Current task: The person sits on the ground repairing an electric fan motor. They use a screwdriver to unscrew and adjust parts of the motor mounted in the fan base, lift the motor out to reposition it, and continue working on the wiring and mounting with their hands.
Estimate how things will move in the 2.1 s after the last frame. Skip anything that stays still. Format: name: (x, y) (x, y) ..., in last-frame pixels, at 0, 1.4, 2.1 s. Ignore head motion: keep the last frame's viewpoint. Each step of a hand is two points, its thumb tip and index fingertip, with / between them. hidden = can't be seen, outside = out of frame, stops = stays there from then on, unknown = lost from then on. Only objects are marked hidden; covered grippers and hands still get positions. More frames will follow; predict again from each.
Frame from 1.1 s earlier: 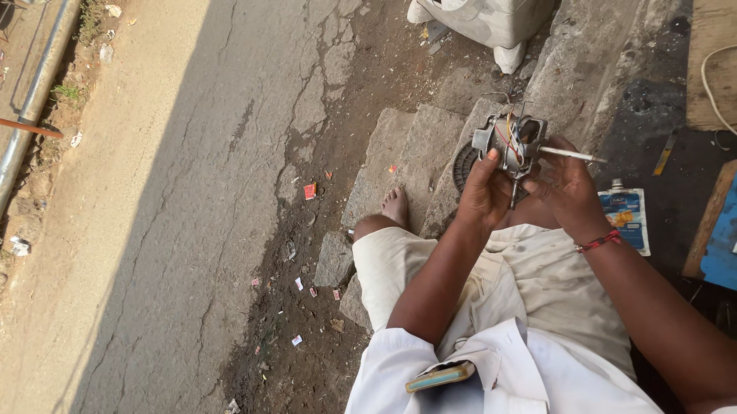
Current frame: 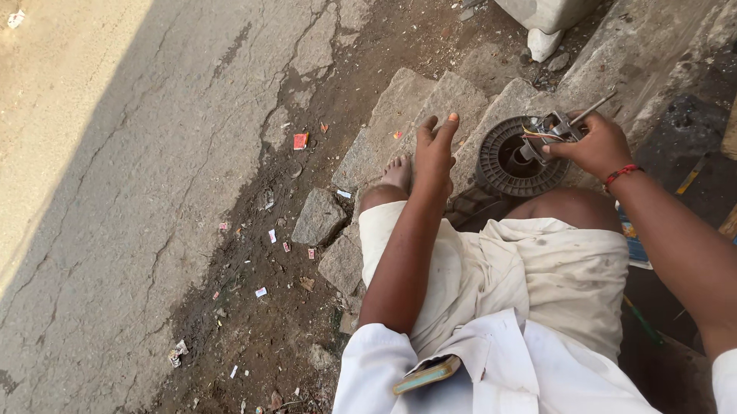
metal electric motor with wires: (549, 135) (535, 144) (549, 146)
left hand: (453, 119)/(434, 121) (498, 143)/(488, 134) (538, 172)/(532, 162)
right hand: (548, 149)/(568, 122) (646, 205)/(662, 186) (625, 300)/(638, 286)

